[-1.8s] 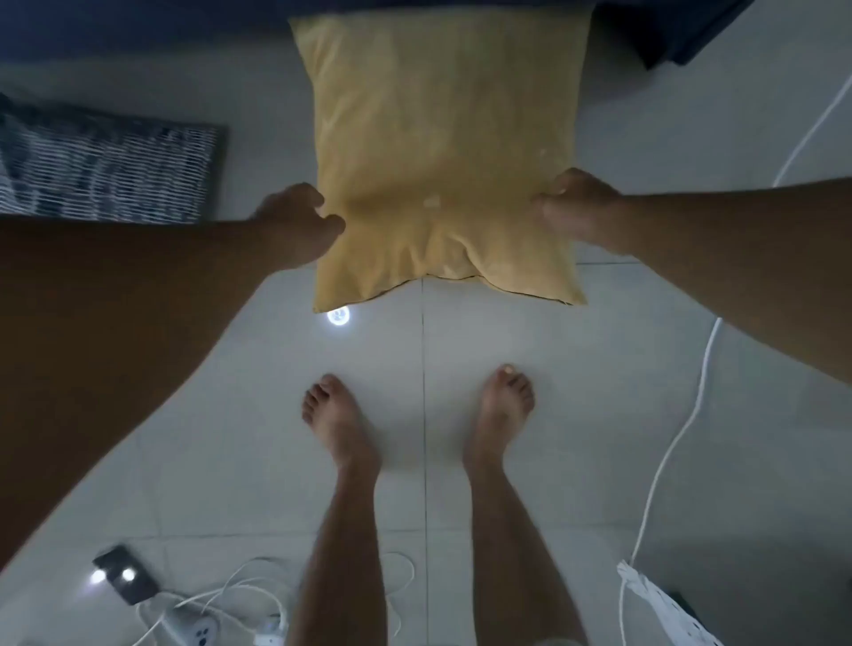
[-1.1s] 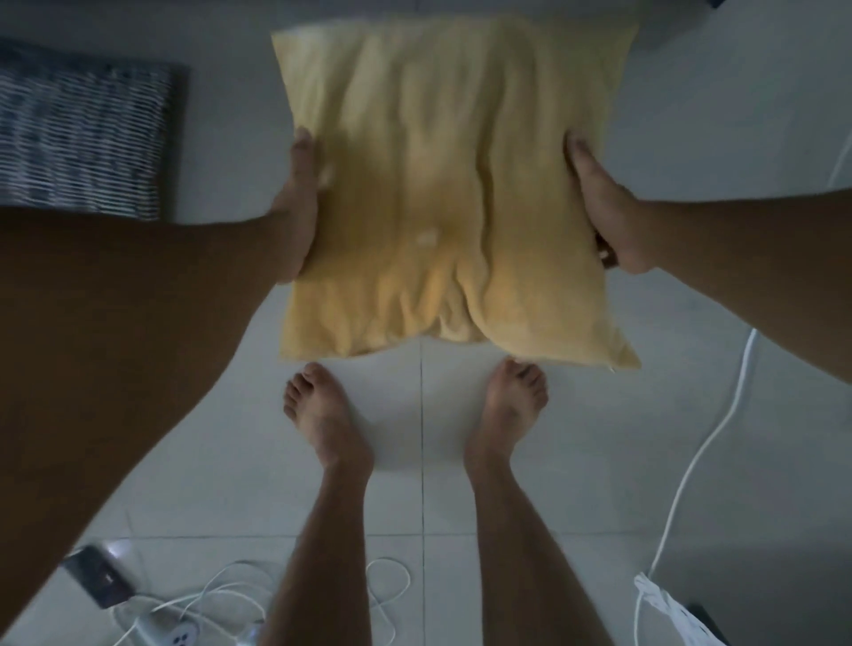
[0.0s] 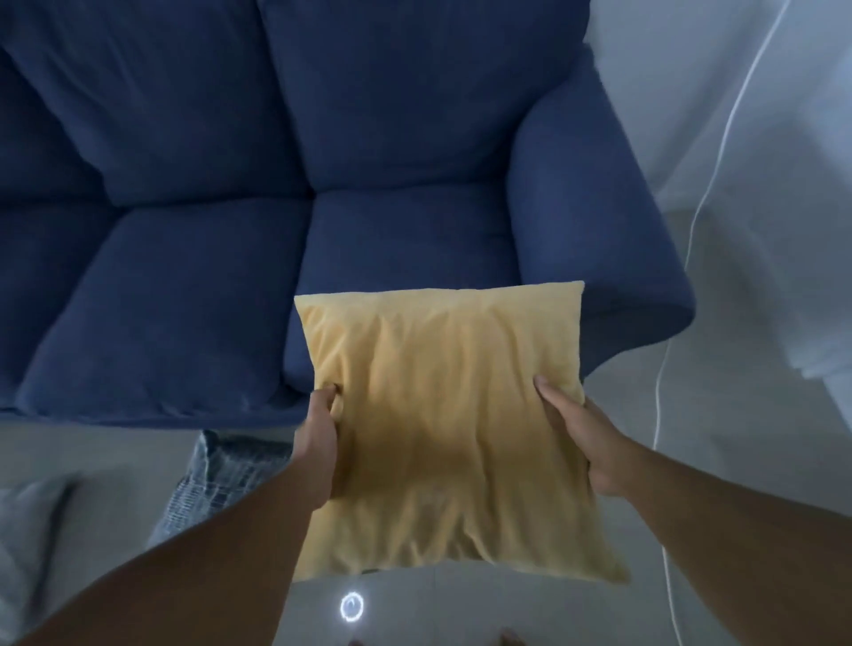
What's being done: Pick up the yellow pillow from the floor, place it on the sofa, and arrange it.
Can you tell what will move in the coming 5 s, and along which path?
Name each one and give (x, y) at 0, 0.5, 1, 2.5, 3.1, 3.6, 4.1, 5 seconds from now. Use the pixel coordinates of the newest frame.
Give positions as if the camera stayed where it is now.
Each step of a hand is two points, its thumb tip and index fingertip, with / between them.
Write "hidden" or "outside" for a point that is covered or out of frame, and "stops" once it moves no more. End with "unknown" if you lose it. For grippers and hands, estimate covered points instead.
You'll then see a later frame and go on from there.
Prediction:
yellow pillow: (450, 429) (463, 307) (418, 178) (418, 98) (410, 125) stops
left hand: (326, 385)/(336, 409) (288, 239)/(319, 283) (202, 62)/(243, 128) (298, 21)/(306, 80) (316, 89)/(321, 102) (317, 70)/(313, 91) (321, 23)/(306, 49) (306, 7)/(292, 12)
right hand: (531, 371)/(533, 385) (588, 223)/(575, 251) (532, 49)/(535, 107) (489, 68)/(489, 70) (465, 115)/(470, 114) (482, 74)/(489, 81) (475, 14)/outside (491, 62)/(515, 41)

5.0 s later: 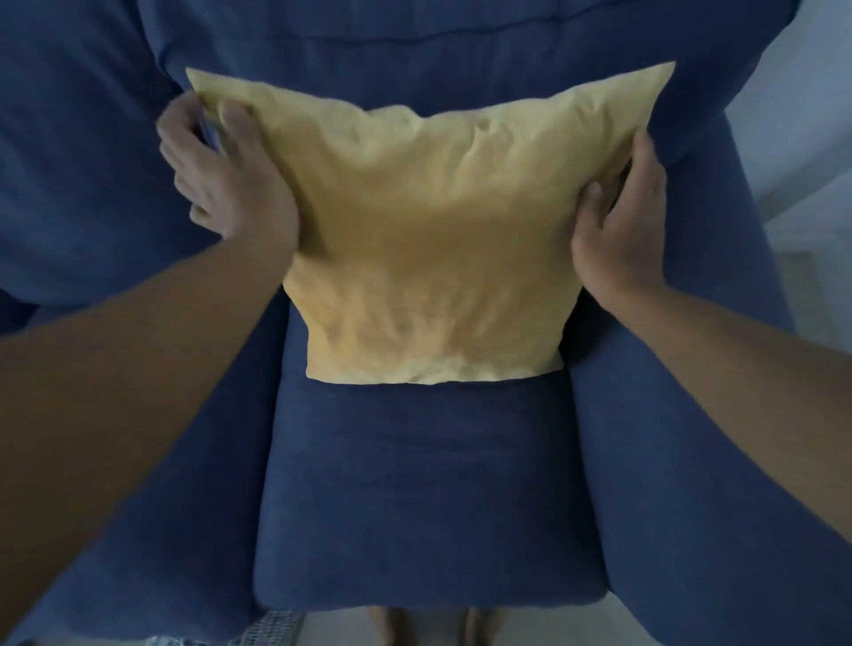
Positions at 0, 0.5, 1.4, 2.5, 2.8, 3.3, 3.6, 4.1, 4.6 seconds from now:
yellow pillow: (434, 242) (434, 228) (434, 227) (428, 227) (423, 235) (417, 249) stops
left hand: (215, 101)/(194, 96) (441, 219)/(429, 154) (430, 190)/(413, 122) (280, 320)/(313, 348) (266, 216)/(289, 231) (206, 172)/(245, 207) (217, 125)/(222, 143) (282, 358)/(295, 405) (325, 568)/(318, 576)
right hand: (588, 183)/(637, 133) (447, 230)/(456, 160) (473, 205)/(500, 116) (576, 316)/(560, 329) (565, 200)/(564, 201) (603, 138)/(604, 137) (584, 127)/(610, 95) (581, 340)/(585, 340) (438, 462)/(448, 424)

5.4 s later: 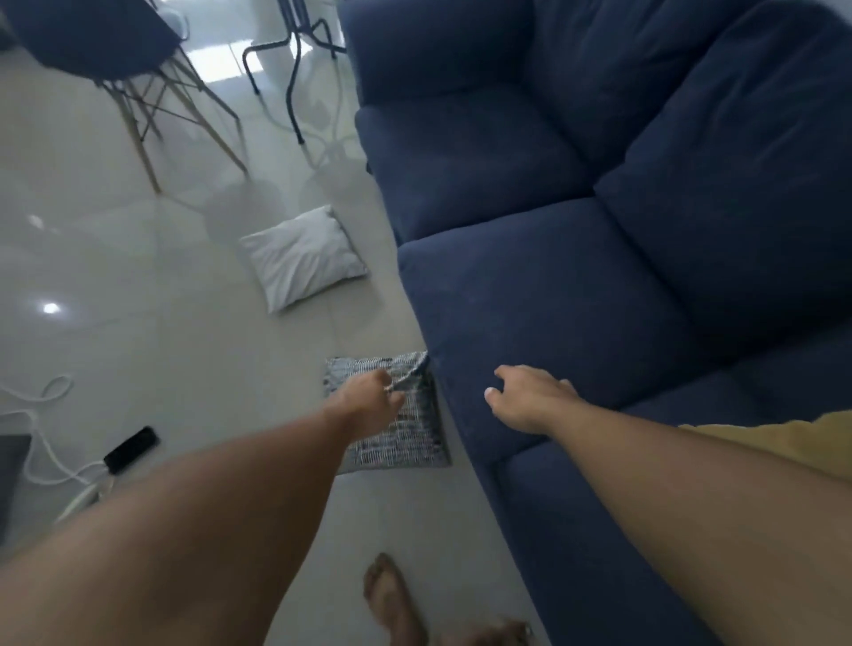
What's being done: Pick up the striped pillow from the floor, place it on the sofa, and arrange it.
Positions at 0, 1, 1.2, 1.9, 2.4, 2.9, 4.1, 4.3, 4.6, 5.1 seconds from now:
striped pillow: (389, 413) (389, 413) (389, 413) (389, 413) (383, 409) (366, 429) (305, 339) (280, 321) (269, 269) (383, 182)
left hand: (401, 390)/(387, 386) (318, 405)/(311, 405) (328, 406)/(318, 408) (339, 417)/(332, 425) (338, 504)/(341, 507) (313, 412)/(324, 422) (193, 279)/(206, 306) (157, 252)/(177, 288) (120, 182)/(134, 216) (274, 55)/(276, 75)
right hand: (492, 383)/(499, 370) (376, 382)/(389, 374) (384, 390)/(396, 381) (398, 406)/(411, 406) (392, 386)/(426, 390) (369, 393)/(401, 399) (278, 249)/(350, 246) (253, 220)/(332, 219) (248, 157)/(335, 158) (421, 38)/(508, 70)

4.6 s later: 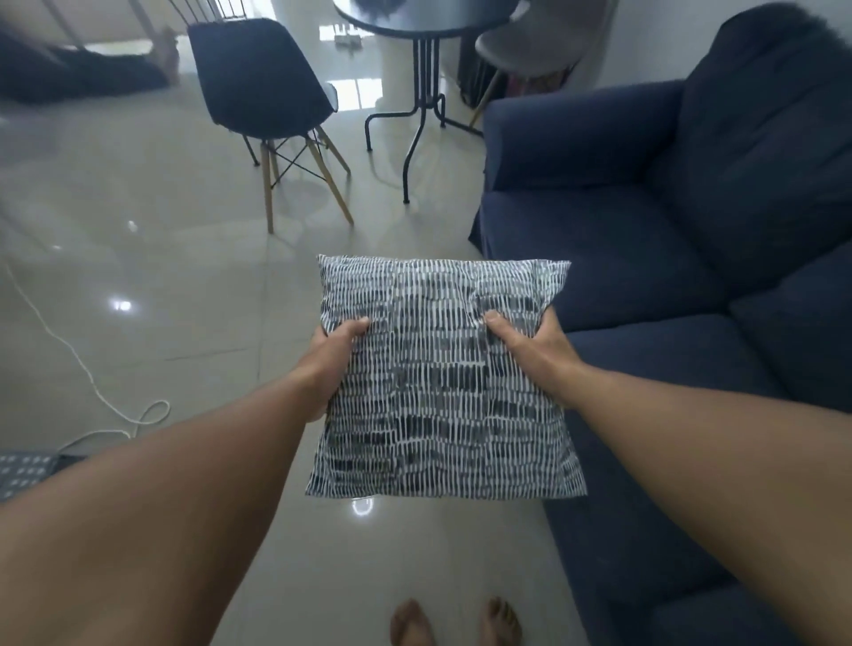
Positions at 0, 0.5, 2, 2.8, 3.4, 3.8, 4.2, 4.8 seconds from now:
striped pillow: (442, 380) (608, 309) outside outside outside outside outside outside
left hand: (368, 313)/(349, 328) (544, 226)/(522, 231) outside outside outside outside outside outside
right hand: (492, 306)/(546, 299) (708, 239)/(764, 261) outside outside outside outside outside outside

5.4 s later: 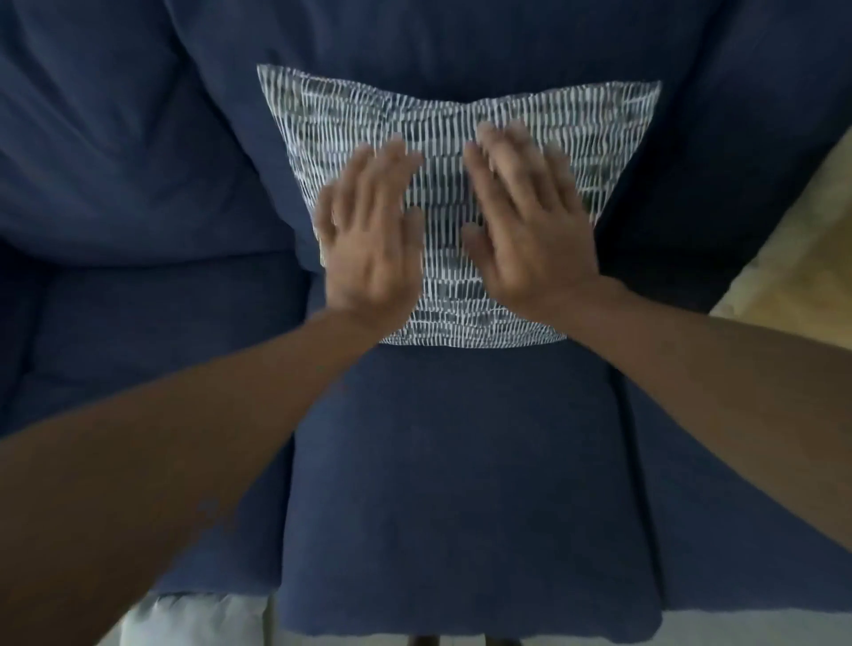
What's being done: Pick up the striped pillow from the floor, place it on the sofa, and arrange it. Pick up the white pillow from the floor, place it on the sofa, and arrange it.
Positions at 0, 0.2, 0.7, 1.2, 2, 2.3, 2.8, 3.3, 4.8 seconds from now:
striped pillow: (453, 220) (454, 208) (450, 203) (451, 208) (451, 208) (454, 210) (448, 201) (456, 214) hidden
left hand: (409, 205)/(408, 156) (445, 193)/(426, 131) (336, 118)/(306, 52) (372, 336)/(385, 331) (417, 330)/(409, 336) (457, 240)/(447, 176) (342, 171)/(311, 110) (314, 411)/(278, 367) outside
right hand: (469, 214)/(484, 138) (460, 188)/(470, 120) (599, 115)/(623, 53) (494, 340)/(494, 353) (502, 292)/(513, 295) (461, 249)/(478, 183) (559, 167)/(591, 99) (543, 375)/(558, 332) outside

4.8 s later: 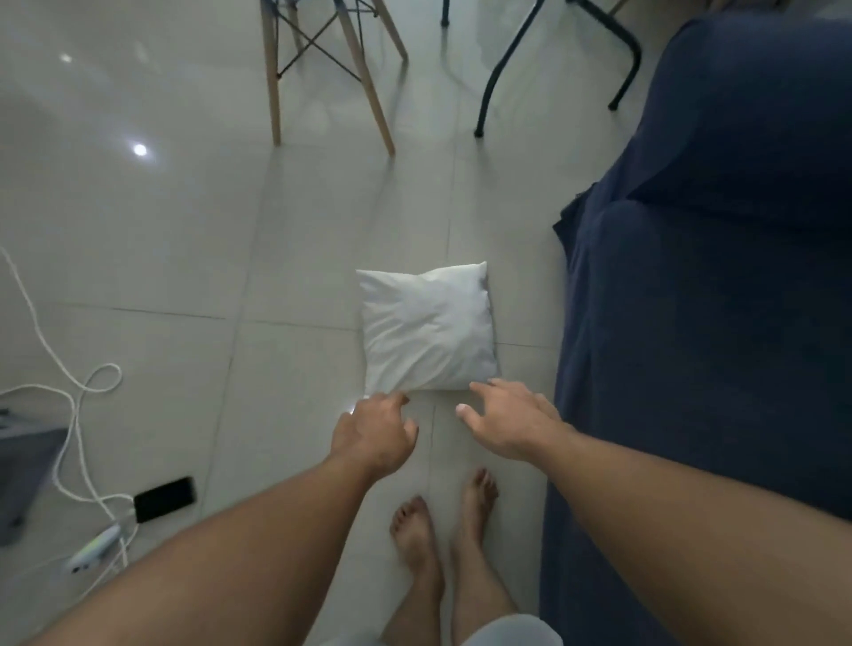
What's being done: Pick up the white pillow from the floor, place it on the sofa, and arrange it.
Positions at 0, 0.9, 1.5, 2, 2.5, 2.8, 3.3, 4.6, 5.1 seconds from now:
white pillow: (427, 329) (427, 329) (427, 329) (428, 337) (417, 347) (425, 302) (458, 192) outside outside
left hand: (410, 416)/(405, 396) (411, 353)/(403, 346) (393, 318)/(382, 322) (382, 414)/(389, 422) (362, 314)/(354, 318) (355, 262)/(352, 260) (371, 81)/(366, 81) outside outside
right hand: (458, 401)/(473, 385) (442, 343)/(456, 331) (465, 318)/(474, 324) (438, 321)/(462, 331) (440, 322)/(456, 319) (458, 264)/(480, 261) (533, 109)/(561, 124) outside outside

